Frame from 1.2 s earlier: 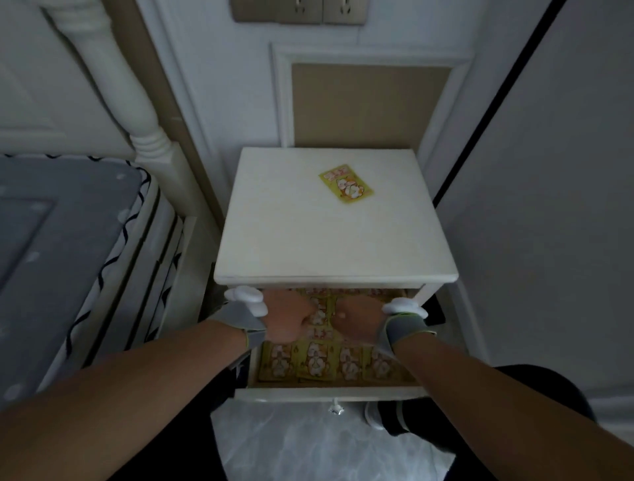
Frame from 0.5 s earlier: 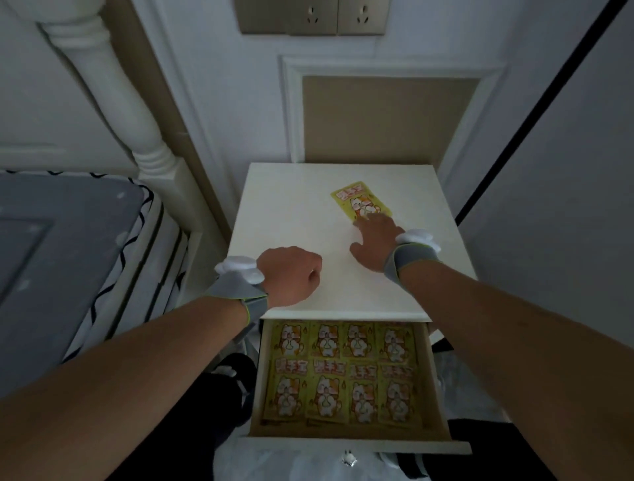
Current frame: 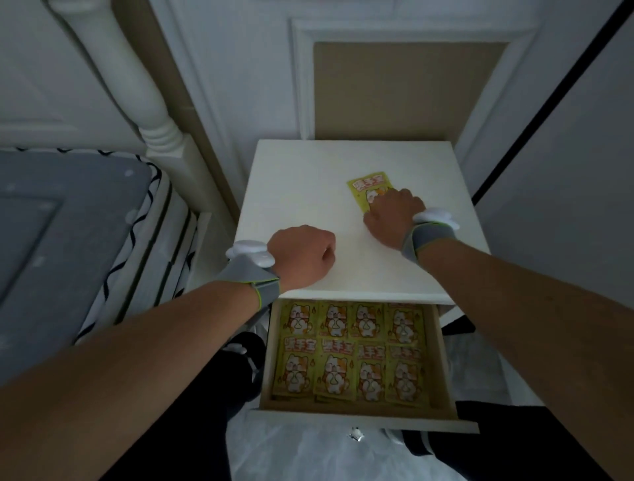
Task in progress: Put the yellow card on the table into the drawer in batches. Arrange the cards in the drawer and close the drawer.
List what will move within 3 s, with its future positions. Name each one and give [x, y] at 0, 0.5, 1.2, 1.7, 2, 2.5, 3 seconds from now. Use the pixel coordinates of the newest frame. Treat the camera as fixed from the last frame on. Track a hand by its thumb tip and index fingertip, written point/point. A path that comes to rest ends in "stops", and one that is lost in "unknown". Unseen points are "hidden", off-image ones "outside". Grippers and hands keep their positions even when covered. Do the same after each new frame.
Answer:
yellow cartoon card: [374, 193] [386, 232] [381, 339] [367, 378] [367, 379] [370, 388] hidden
white wooden drawer with knob: [355, 364] [355, 364] [355, 364] [355, 364] [355, 364] [355, 372] [350, 318]
left hand: [331, 244]/[331, 249] [315, 263]/[316, 267] [331, 344]/[324, 359] [328, 351]/[323, 364] [330, 353]/[327, 364] [331, 431]/[310, 447] [330, 336]/[320, 334]
right hand: [367, 212]/[377, 203] [358, 269]/[378, 232] [396, 347]/[379, 321] [363, 390]/[368, 366] [359, 389]/[365, 365] [375, 436]/[395, 451] [367, 338]/[379, 337]

